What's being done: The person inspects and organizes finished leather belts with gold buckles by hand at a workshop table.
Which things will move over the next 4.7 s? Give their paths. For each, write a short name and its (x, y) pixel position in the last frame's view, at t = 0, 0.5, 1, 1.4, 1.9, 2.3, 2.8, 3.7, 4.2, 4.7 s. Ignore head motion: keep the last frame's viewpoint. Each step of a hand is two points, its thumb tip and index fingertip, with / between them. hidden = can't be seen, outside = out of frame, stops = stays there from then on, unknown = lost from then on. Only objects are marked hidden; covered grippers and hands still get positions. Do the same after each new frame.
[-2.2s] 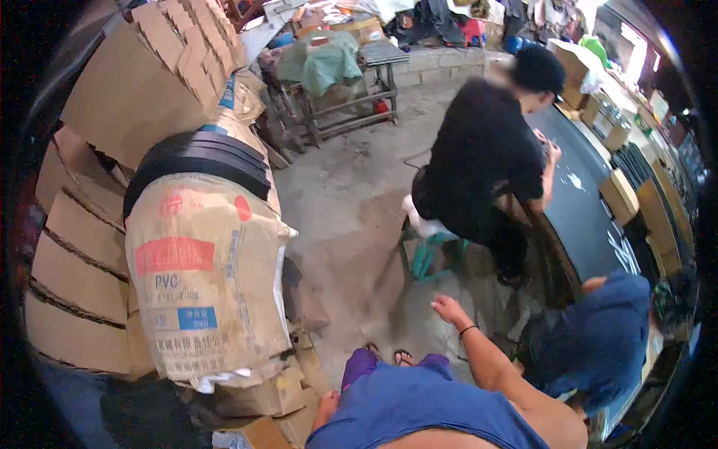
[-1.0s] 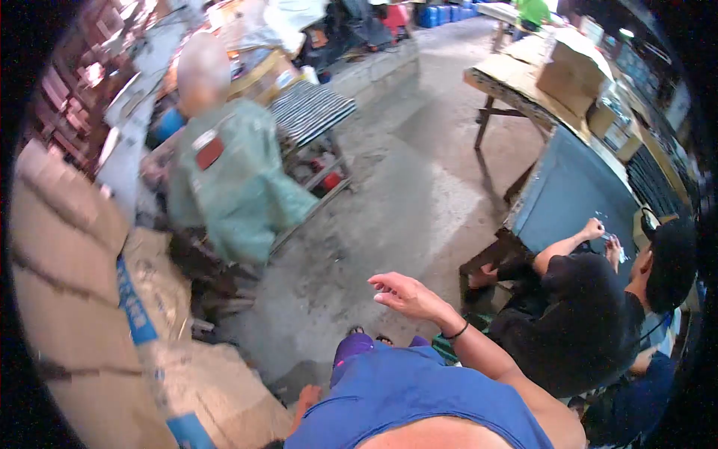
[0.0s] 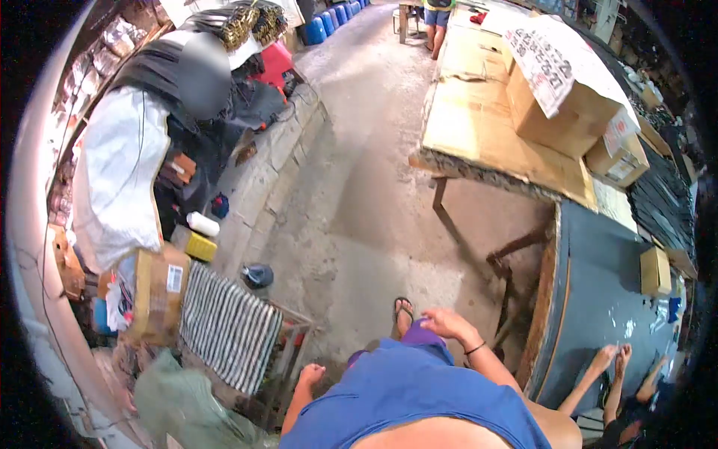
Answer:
left hand: (325, 365)/(321, 366) (326, 253)/(325, 256) (310, 134)/(309, 137) (319, 143)/(317, 149) (345, 81)/(343, 86) (370, 41)/(368, 44) (404, 33)/(402, 36) (471, 13)/(471, 12) (477, 7)/(477, 8) (480, 6)/(481, 6)
right hand: (424, 323)/(423, 311) (385, 144)/(386, 137) (366, 113)/(368, 112) (380, 58)/(382, 57) (400, 32)/(402, 32) (434, 27)/(439, 26) (455, 22)/(459, 21) (465, 29)/(472, 32) stops

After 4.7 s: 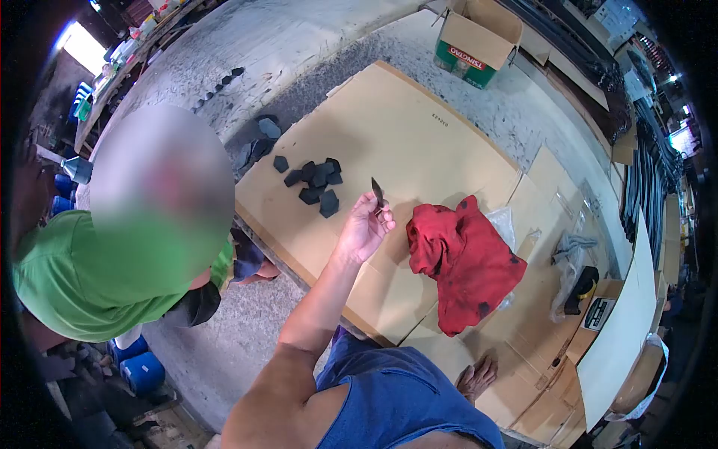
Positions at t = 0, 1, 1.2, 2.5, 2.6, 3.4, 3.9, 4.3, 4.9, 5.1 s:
black pentagonal leather piece: (377, 192) (339, 204) (332, 196) stops
black pentagonal leather piece: hidden hidden hidden hidden hidden (305, 162) (299, 177) (299, 187) (299, 192) (300, 194)
left hand: (373, 197)/(378, 195) (347, 202)/(344, 200) (325, 186)/(316, 180) (313, 178)/(302, 171) (314, 174)/(300, 166) (311, 172)/(294, 159) (295, 173)/(304, 176) (285, 183)/(309, 176) (285, 188)/(307, 179) (287, 190)/(307, 181)

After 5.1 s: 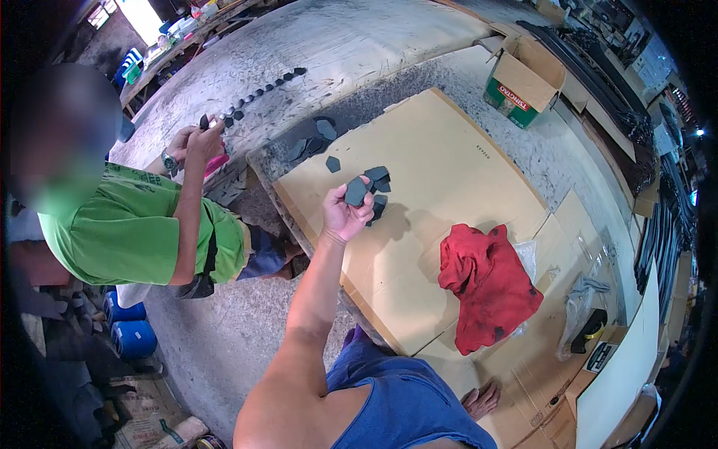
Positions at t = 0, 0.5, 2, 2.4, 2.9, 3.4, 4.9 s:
black pentagonal leather piece: (356, 191) (385, 224) (362, 219) (361, 218) (361, 219) (360, 219) (353, 226)
left hand: (344, 185)/(364, 181) (386, 225)/(385, 214) (363, 219)/(353, 217) (357, 218)/(347, 217) (355, 216)/(344, 221) (357, 217)/(345, 215) (345, 215)/(346, 214)

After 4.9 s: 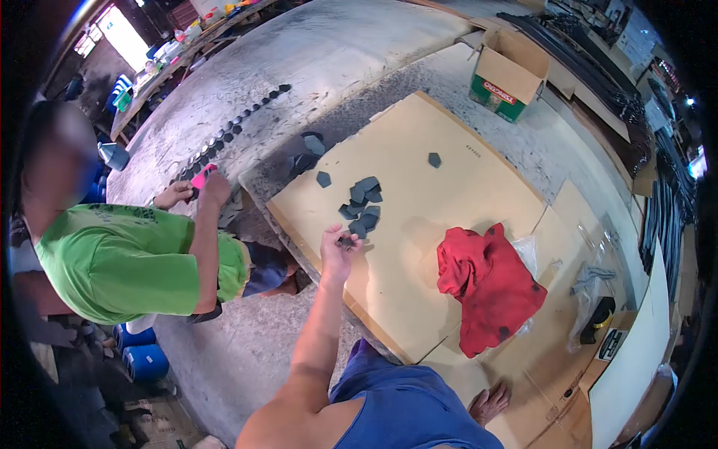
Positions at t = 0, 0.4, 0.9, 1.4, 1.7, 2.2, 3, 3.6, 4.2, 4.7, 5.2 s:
black pentagonal leather piece: (434, 159) (434, 159) (435, 158) (436, 156) (437, 160) (406, 172) (337, 207) (342, 202) (355, 219) (412, 220) (394, 230)
left hand: (338, 229)/(339, 229) (401, 186)/(394, 192) (442, 166)/(424, 156) (437, 163)/(426, 152) (433, 163)/(425, 154) (406, 179)/(400, 181) (335, 213)/(329, 198) (340, 210)/(334, 198) (353, 215)/(360, 225) (402, 222)/(404, 225) (393, 237)/(392, 235)

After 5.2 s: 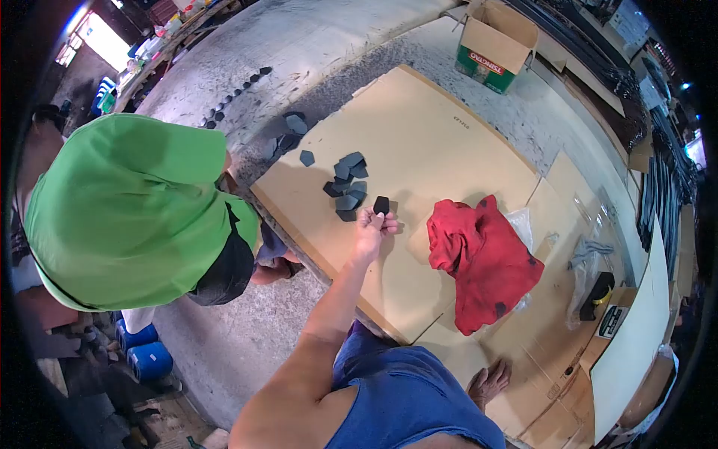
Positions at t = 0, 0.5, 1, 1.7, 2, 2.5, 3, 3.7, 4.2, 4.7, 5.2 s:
black pentagonal leather piece: (381, 205) (380, 216) (386, 180) (386, 180) (386, 180) (386, 180) hidden hidden hidden hidden hidden
left hand: (381, 212)/(380, 211) (380, 212)/(375, 210) (387, 264)/(389, 259) (402, 411)/(400, 403) (417, 398)/(414, 389) (456, 441)/(456, 434) (477, 440)/(477, 435) outside outside outside outside
right hand: (486, 369)/(505, 362) (486, 368)/(505, 361) (486, 372)/(503, 364) outside outside outside outside unknown

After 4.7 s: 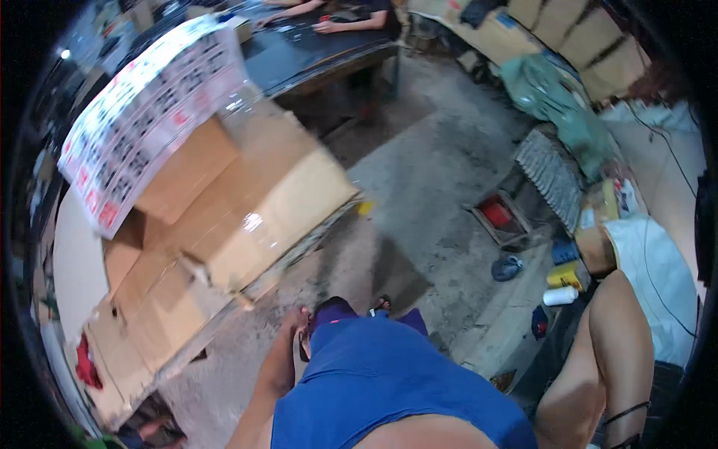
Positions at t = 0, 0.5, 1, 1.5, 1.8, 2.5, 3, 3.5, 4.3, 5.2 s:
left hand: (310, 313)/(306, 312) (402, 248)/(397, 246) (401, 171)/(399, 169) (405, 121)/(401, 122) (407, 114)/(400, 116) (433, 51)/(431, 56) (429, 31)/(427, 36) (401, 19)/(399, 24) (361, 2)/(358, 7) unknown
right hand: (599, 332)/(584, 296) (610, 203)/(599, 190) (564, 133)/(558, 135) (548, 88)/(543, 92) (536, 63)/(532, 67) (490, 18)/(487, 22) outside outside outside unknown

